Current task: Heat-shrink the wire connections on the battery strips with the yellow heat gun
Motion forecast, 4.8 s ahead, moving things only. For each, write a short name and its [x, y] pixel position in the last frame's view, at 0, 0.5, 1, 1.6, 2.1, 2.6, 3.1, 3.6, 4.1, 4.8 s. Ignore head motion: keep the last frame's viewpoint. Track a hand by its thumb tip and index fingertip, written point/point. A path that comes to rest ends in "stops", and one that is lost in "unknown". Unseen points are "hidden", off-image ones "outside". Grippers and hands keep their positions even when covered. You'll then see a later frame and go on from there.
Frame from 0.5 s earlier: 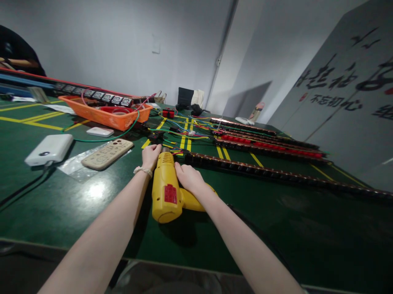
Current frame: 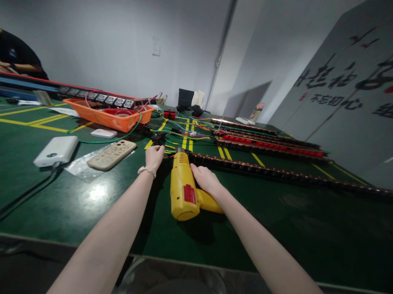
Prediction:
yellow heat gun: [185, 188] [187, 189] [187, 189] [187, 189] [186, 184] [187, 184] [178, 186] [170, 184] [173, 185] [186, 188]
right hand: [191, 163]/[193, 175] [193, 164]/[194, 175] [193, 164]/[194, 176] [194, 163]/[194, 174] [194, 160]/[193, 171] [195, 162]/[193, 170] [187, 163]/[186, 172] [180, 161]/[179, 171] [180, 162]/[181, 172] [192, 163]/[192, 173]

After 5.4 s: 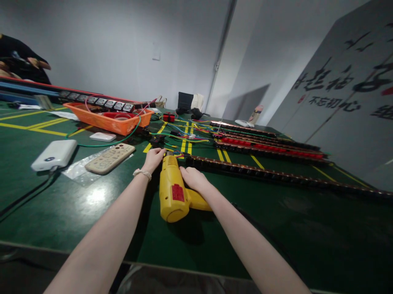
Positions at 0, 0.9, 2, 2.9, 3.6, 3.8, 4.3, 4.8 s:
yellow heat gun: [174, 189] [188, 194] [177, 190] [185, 192] [179, 192] [190, 195] [194, 198] [181, 193]
right hand: [179, 166]/[182, 175] [193, 170]/[193, 178] [183, 167]/[185, 177] [192, 168]/[193, 178] [185, 168]/[187, 179] [195, 170]/[196, 181] [199, 170]/[200, 183] [187, 168]/[188, 179]

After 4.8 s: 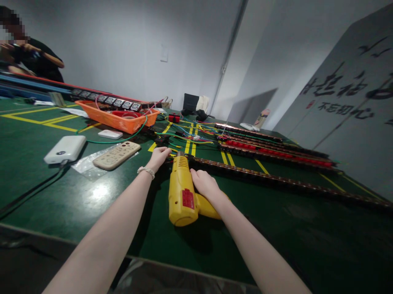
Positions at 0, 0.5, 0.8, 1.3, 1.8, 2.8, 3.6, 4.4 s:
yellow heat gun: [184, 193] [178, 190] [183, 190] [190, 191] [177, 189] [190, 194] [174, 187] [193, 191]
right hand: [191, 169]/[192, 179] [187, 167]/[188, 177] [192, 168]/[192, 178] [198, 168]/[198, 179] [185, 166]/[186, 176] [199, 170]/[199, 181] [184, 165]/[184, 175] [201, 169]/[201, 179]

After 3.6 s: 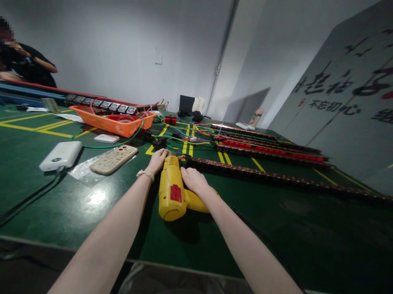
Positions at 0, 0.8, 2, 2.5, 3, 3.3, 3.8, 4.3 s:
yellow heat gun: [173, 189] [191, 192] [182, 189] [192, 191] [177, 188] [175, 189] [180, 191] [200, 212]
right hand: [181, 167]/[182, 176] [198, 169]/[199, 180] [190, 168]/[191, 177] [198, 169]/[198, 179] [186, 167]/[186, 176] [184, 167]/[185, 176] [190, 171]/[190, 180] [204, 183]/[204, 196]

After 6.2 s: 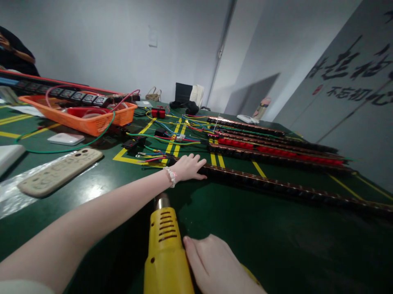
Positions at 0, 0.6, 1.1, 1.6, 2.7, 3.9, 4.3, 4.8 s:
yellow heat gun: [169, 265] [175, 251] [179, 240] [181, 238] [188, 198] stops
long black battery strip with wires: [279, 188] [263, 174] [261, 171] stops
left hand: [206, 178]/[203, 164] [194, 165]/[191, 153] [196, 150]/[193, 147] [190, 144]/[188, 143] [179, 139]/[186, 137] [177, 140]/[179, 138] [176, 135]/[178, 135] [159, 123]/[161, 124]

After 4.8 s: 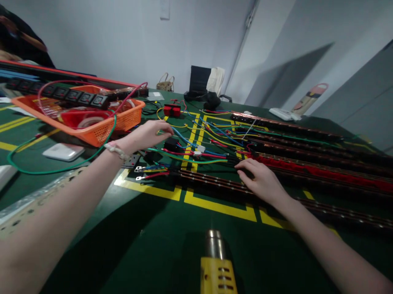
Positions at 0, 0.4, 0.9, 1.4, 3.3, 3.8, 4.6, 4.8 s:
yellow heat gun: [217, 276] [217, 276] [217, 276] [217, 276] [217, 276] [217, 276] outside outside
short black battery strip with wires: [289, 140] [289, 140] [289, 140] [292, 144] outside [328, 259] outside outside
right hand: [241, 171]/[237, 170] [266, 159]/[263, 161] [268, 139]/[268, 139] [269, 140]/[268, 138] [388, 256]/[348, 243] [246, 224]/[242, 221] outside outside

